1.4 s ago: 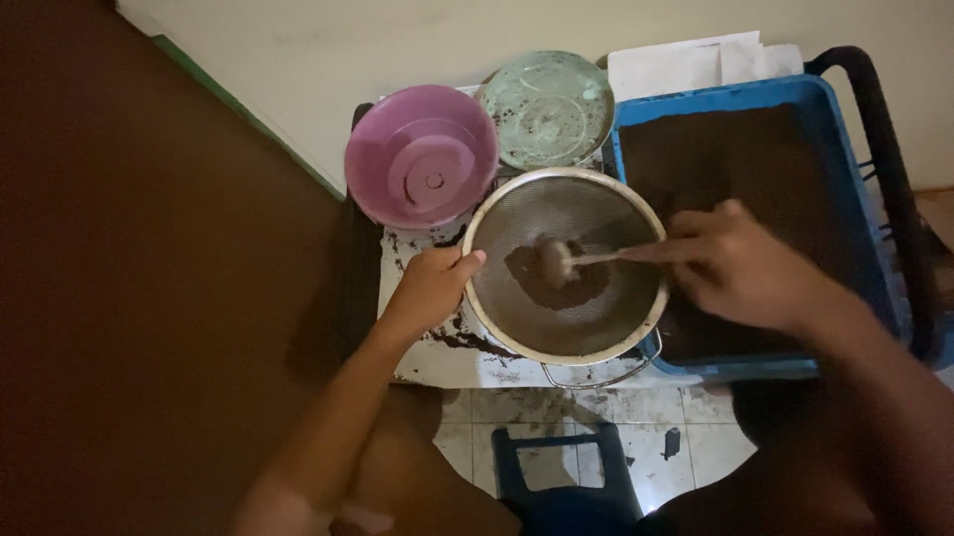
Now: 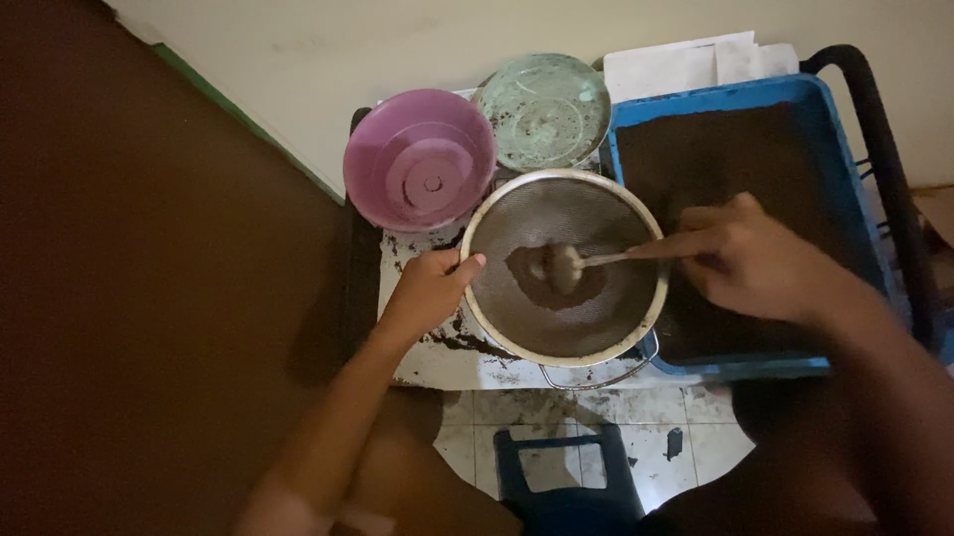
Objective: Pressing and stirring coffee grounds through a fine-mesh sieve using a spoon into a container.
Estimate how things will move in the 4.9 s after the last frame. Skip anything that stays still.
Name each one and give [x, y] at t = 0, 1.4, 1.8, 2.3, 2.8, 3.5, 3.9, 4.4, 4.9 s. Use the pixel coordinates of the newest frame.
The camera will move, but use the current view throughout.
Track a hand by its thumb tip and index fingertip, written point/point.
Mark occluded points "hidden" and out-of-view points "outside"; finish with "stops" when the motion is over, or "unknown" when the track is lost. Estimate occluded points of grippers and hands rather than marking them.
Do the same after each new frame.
metal spoon: [602, 259] [592, 261] [595, 259] [600, 258] [609, 252] [576, 265] [627, 243] [578, 257] [625, 241]
right hand: [690, 272]/[631, 253] [674, 275]/[621, 256] [675, 269]/[625, 251] [685, 270]/[635, 249] [697, 266]/[643, 244] [652, 273]/[600, 258] [714, 252]/[668, 234] [649, 266]/[603, 250] [702, 243]/[672, 230]

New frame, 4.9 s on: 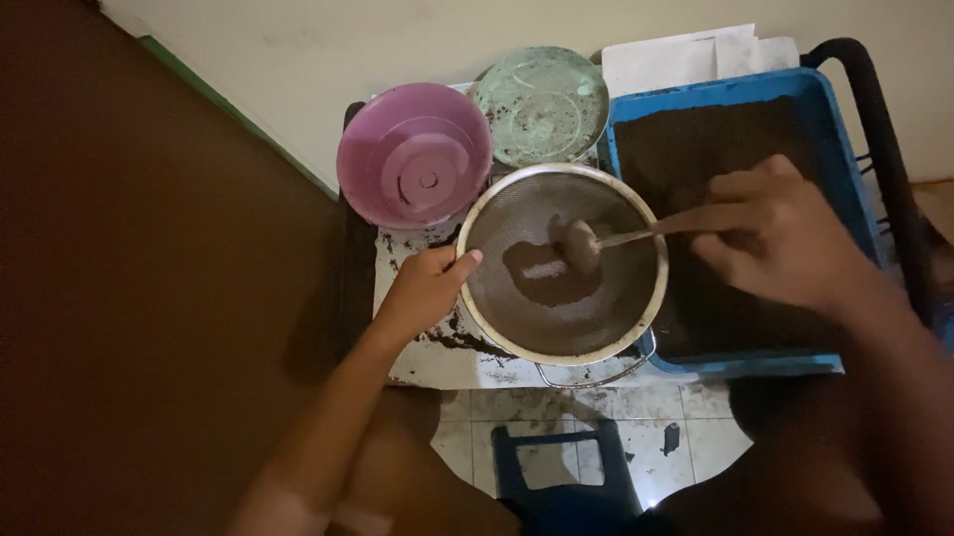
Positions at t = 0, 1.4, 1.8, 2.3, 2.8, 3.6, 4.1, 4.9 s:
metal spoon: [623, 238] [570, 249] [622, 242] [576, 256] [605, 255] [630, 250] [586, 255] [572, 257]
right hand: [701, 240]/[671, 226] [644, 263]/[599, 242] [698, 237]/[667, 231] [653, 267]/[604, 251] [685, 255]/[645, 246] [706, 247]/[672, 236] [660, 270]/[620, 251] [647, 267]/[599, 251]

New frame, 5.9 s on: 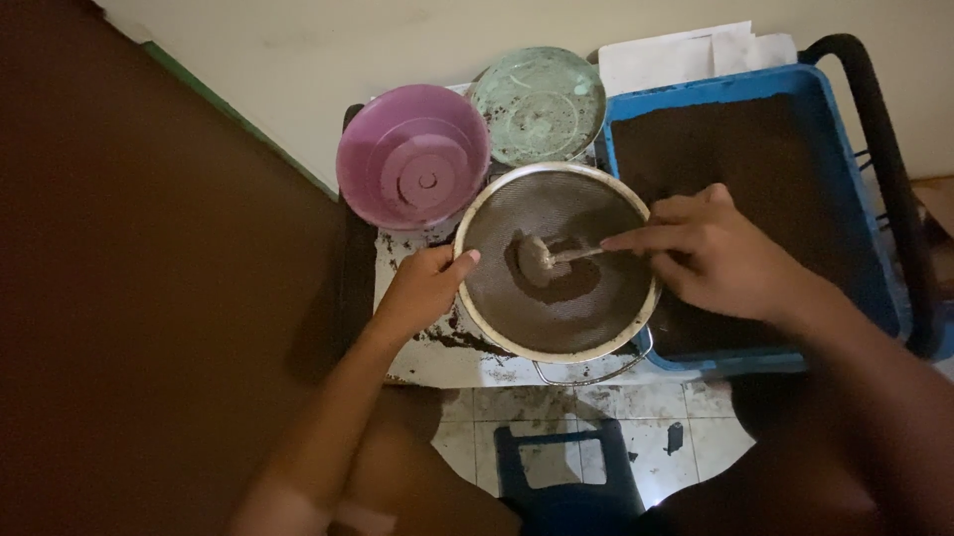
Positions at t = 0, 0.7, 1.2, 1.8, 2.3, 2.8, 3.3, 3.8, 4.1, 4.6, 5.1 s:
metal spoon: [577, 255] [579, 254] [629, 239] [586, 257] [610, 241] [574, 249] [624, 233] [580, 250] [611, 247] [577, 265] [620, 233]
left hand: [473, 255]/[447, 282] [474, 254]/[442, 282] [474, 254]/[443, 281] [473, 256]/[439, 282] [474, 255]/[440, 280] [475, 257]/[451, 284] [467, 254]/[474, 278] [468, 247]/[465, 282] [466, 240]/[465, 279] [471, 246]/[461, 282] [475, 248]/[440, 278]
right hand: [654, 261]/[606, 248] [659, 263]/[613, 245] [708, 244]/[672, 222] [659, 261]/[618, 248] [689, 241]/[648, 232] [648, 252]/[602, 242] [700, 229]/[671, 223] [654, 248]/[621, 243] [673, 244]/[651, 235] [656, 263]/[621, 266] [704, 225]/[691, 222]

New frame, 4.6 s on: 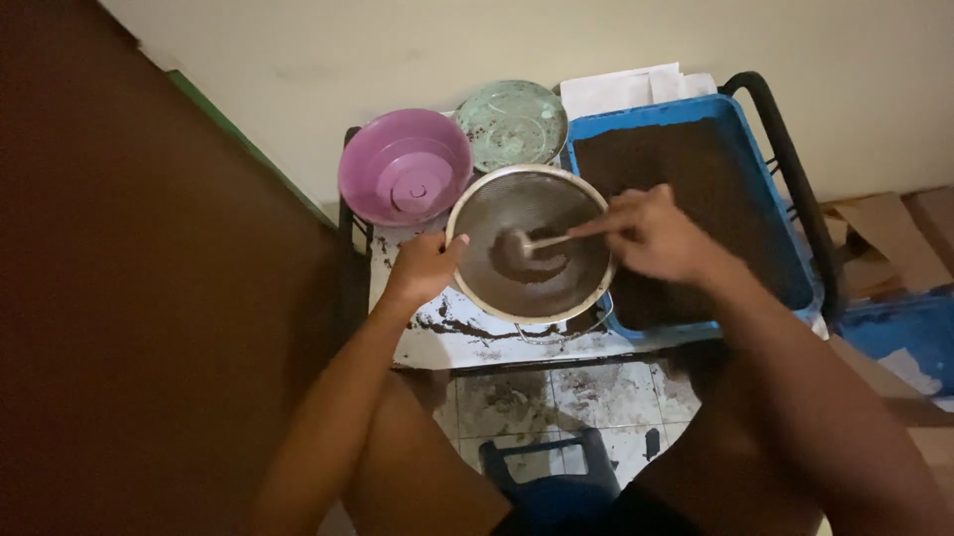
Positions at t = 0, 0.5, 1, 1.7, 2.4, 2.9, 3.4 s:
metal spoon: [549, 241] [584, 223] [549, 226] [604, 202] [575, 219] [558, 233] [552, 233]
left hand: [458, 236]/[450, 269] [462, 237]/[432, 262] [460, 236]/[434, 262] [460, 235]/[433, 260] [458, 235]/[431, 262] [459, 236]/[432, 262] [458, 235]/[454, 249]
right hand: [611, 234]/[584, 240] [649, 211]/[640, 211] [603, 212]/[568, 215] [667, 181]/[635, 186] [651, 207]/[616, 204] [620, 217]/[582, 218] [595, 232]/[566, 226]

